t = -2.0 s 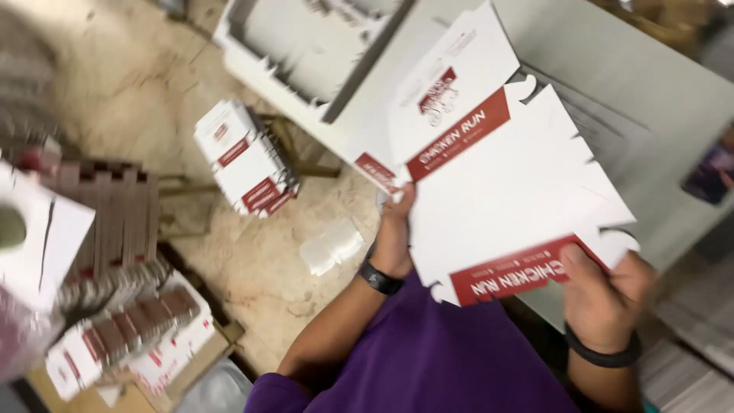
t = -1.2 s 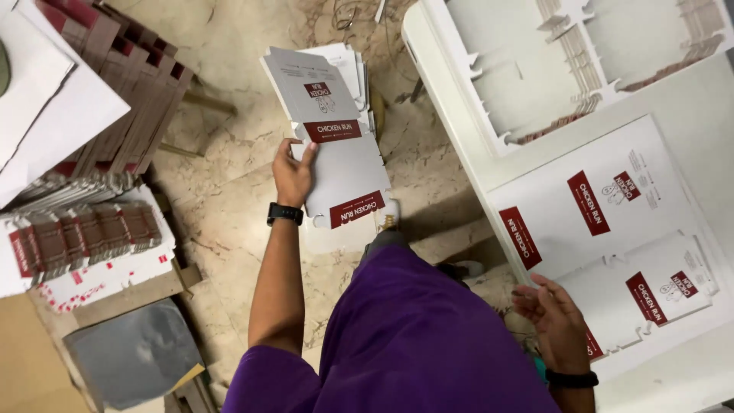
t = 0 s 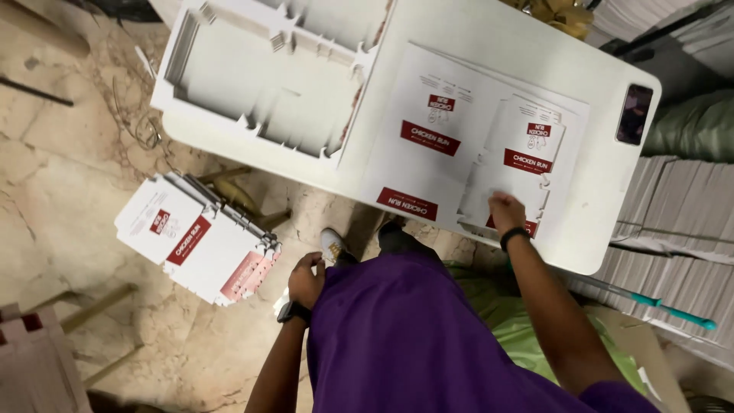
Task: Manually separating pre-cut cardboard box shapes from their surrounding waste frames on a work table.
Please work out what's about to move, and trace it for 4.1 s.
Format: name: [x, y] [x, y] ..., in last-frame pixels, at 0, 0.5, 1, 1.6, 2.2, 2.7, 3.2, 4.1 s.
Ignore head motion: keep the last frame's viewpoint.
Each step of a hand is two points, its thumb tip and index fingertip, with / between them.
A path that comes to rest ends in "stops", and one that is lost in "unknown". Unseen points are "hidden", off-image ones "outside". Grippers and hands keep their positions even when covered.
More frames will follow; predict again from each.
white cardboard waste frame stack: [476, 149] [465, 162] [479, 149] [493, 122] [497, 119] [505, 108] [508, 126] [488, 159]
white and red Chicken Run box blanks: [428, 143] [428, 143] [428, 143] [428, 143] [428, 143] [428, 143] [447, 141] [437, 165]
left hand: [321, 261]/[320, 256] [431, 190]/[431, 177] [470, 169]/[488, 110] [462, 169]/[463, 125] [457, 173]/[459, 133] [449, 169]/[462, 123] [430, 80]/[408, 69] [418, 105]/[397, 103]
right hand: [490, 200]/[494, 193] [464, 128]/[475, 130] [484, 107]/[484, 120] [489, 103]/[482, 122] [497, 100]/[484, 127] [509, 88]/[491, 105] [523, 94]/[500, 116] [426, 103]/[429, 127]

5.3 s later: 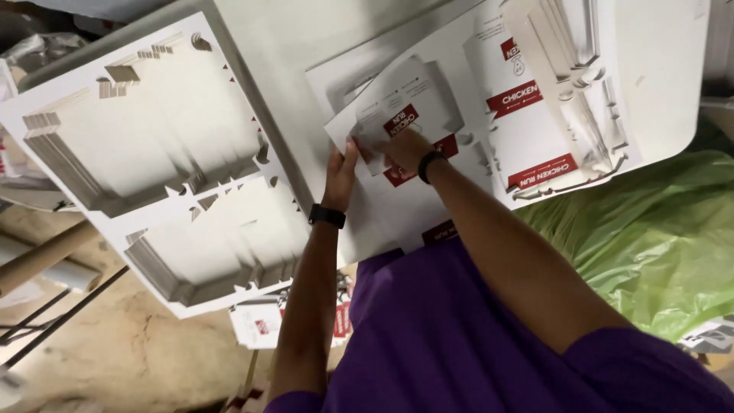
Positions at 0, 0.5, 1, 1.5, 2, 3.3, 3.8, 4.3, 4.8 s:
left hand: [348, 141]/[359, 131] [336, 131]/[361, 152] [335, 152]/[356, 180] [417, 227]/[407, 256] [384, 219]/[404, 237] [401, 215]/[384, 218] [410, 213]/[397, 227] [395, 214]/[383, 221] [395, 216]/[389, 221]
right hand: [372, 144]/[384, 165] [372, 183]/[399, 193] [374, 178]/[400, 188] [377, 175]/[403, 190] [404, 200]/[414, 193] [405, 240]/[427, 232] [409, 232]/[426, 232] [399, 229]/[418, 232] [405, 226]/[422, 233]

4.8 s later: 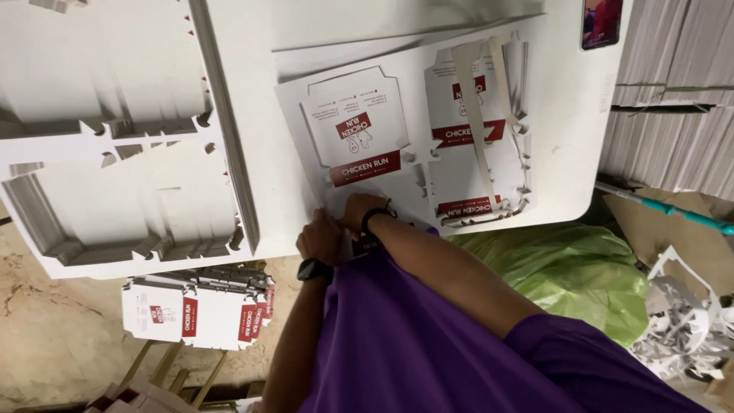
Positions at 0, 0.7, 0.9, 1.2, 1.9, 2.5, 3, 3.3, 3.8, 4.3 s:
white and red Chicken Run box blanks: [367, 173] [368, 176] [372, 168] [360, 169] [352, 177] [353, 175] stops
left hand: [331, 217]/[325, 222] [330, 245]/[318, 251] [371, 233]/[363, 233] [347, 240]/[348, 248] [359, 238]/[368, 249] [364, 251]/[370, 259] [384, 240]/[381, 241] [385, 235]/[381, 239] [387, 243]/[384, 242] [346, 246]/[344, 251]
right hand: [338, 227]/[352, 237] [334, 232]/[349, 236] [336, 230]/[352, 234] [355, 227]/[369, 229] [362, 257]/[375, 253] [358, 252]/[369, 253] [380, 237]/[370, 224] [394, 242]/[352, 206] [396, 228]/[347, 205] [353, 231]/[335, 198]

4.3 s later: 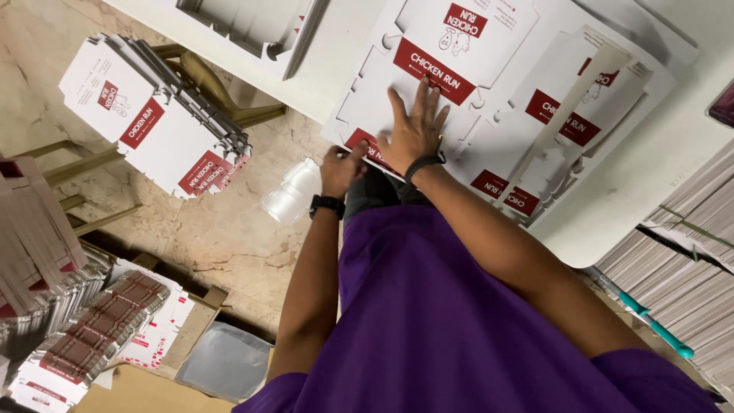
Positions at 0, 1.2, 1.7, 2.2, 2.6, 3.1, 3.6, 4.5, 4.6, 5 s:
white cardboard waste frame stack: [500, 100] [496, 101] [499, 104] [499, 114] [500, 112] [498, 113] [491, 114] [503, 112] [504, 112] [485, 119]
white and red Chicken Run box blanks: [432, 77] [428, 77] [431, 83] [433, 102] [431, 103] [431, 103] [423, 102] [432, 99] [431, 98] [419, 93]
left hand: [369, 145]/[356, 155] [352, 144]/[340, 151] [358, 145]/[340, 157] [364, 164]/[359, 176] [374, 162]/[354, 174] [374, 167]/[347, 173] [361, 169]/[351, 176] [373, 169]/[356, 184] [371, 162]/[357, 179] [359, 155]/[345, 114]
right hand: [384, 136]/[391, 89] [344, 127]/[379, 64] [373, 125]/[381, 123] [370, 153]/[373, 166] [372, 172]/[384, 180] [376, 173]/[389, 169] [378, 164]/[384, 165] [384, 146]/[388, 145] [430, 151]/[428, 169] [457, 201]/[420, 203]

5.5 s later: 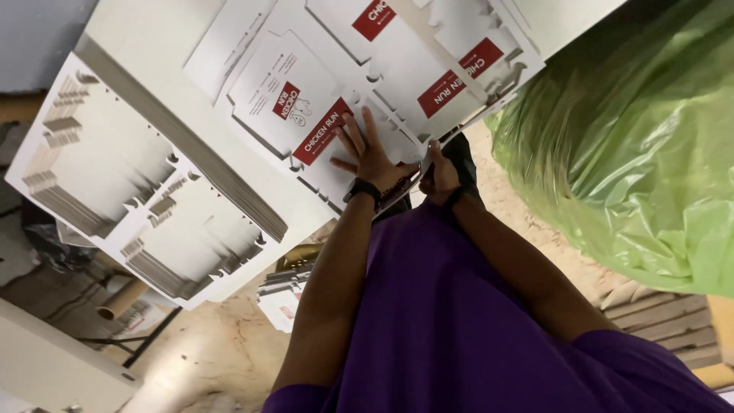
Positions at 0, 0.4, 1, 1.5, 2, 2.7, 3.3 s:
white cardboard waste frame stack: [368, 87] [369, 81] [370, 86] [364, 71] [359, 85] [353, 88] [345, 90]
left hand: [416, 168]/[362, 110] [413, 168]/[364, 108] [411, 162]/[364, 110] [408, 167]/[365, 114] [320, 177]/[283, 144] [304, 171]/[290, 152] [284, 175]/[266, 142]
right hand: [430, 143]/[418, 164] [429, 141]/[418, 170] [421, 152]/[425, 178] [402, 151]/[419, 173] [419, 147]/[430, 189] [423, 141]/[431, 176] [456, 131]/[463, 141]

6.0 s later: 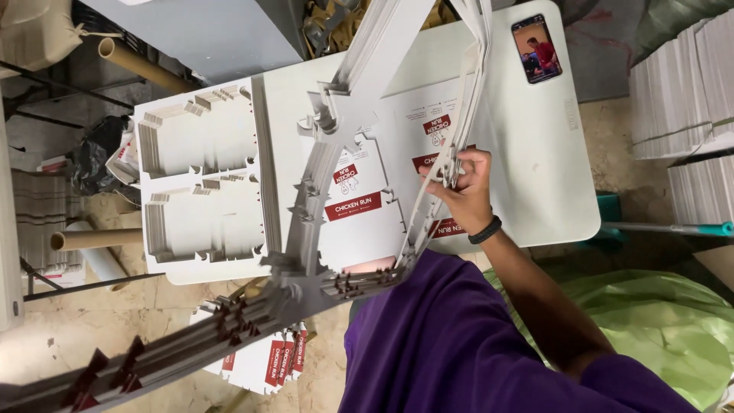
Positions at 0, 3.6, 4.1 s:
white cardboard waste frame stack: [315, 184] [312, 154] [334, 161]
right hand: [427, 187]/[459, 157] [424, 160]/[463, 133] [449, 149]/[480, 121]

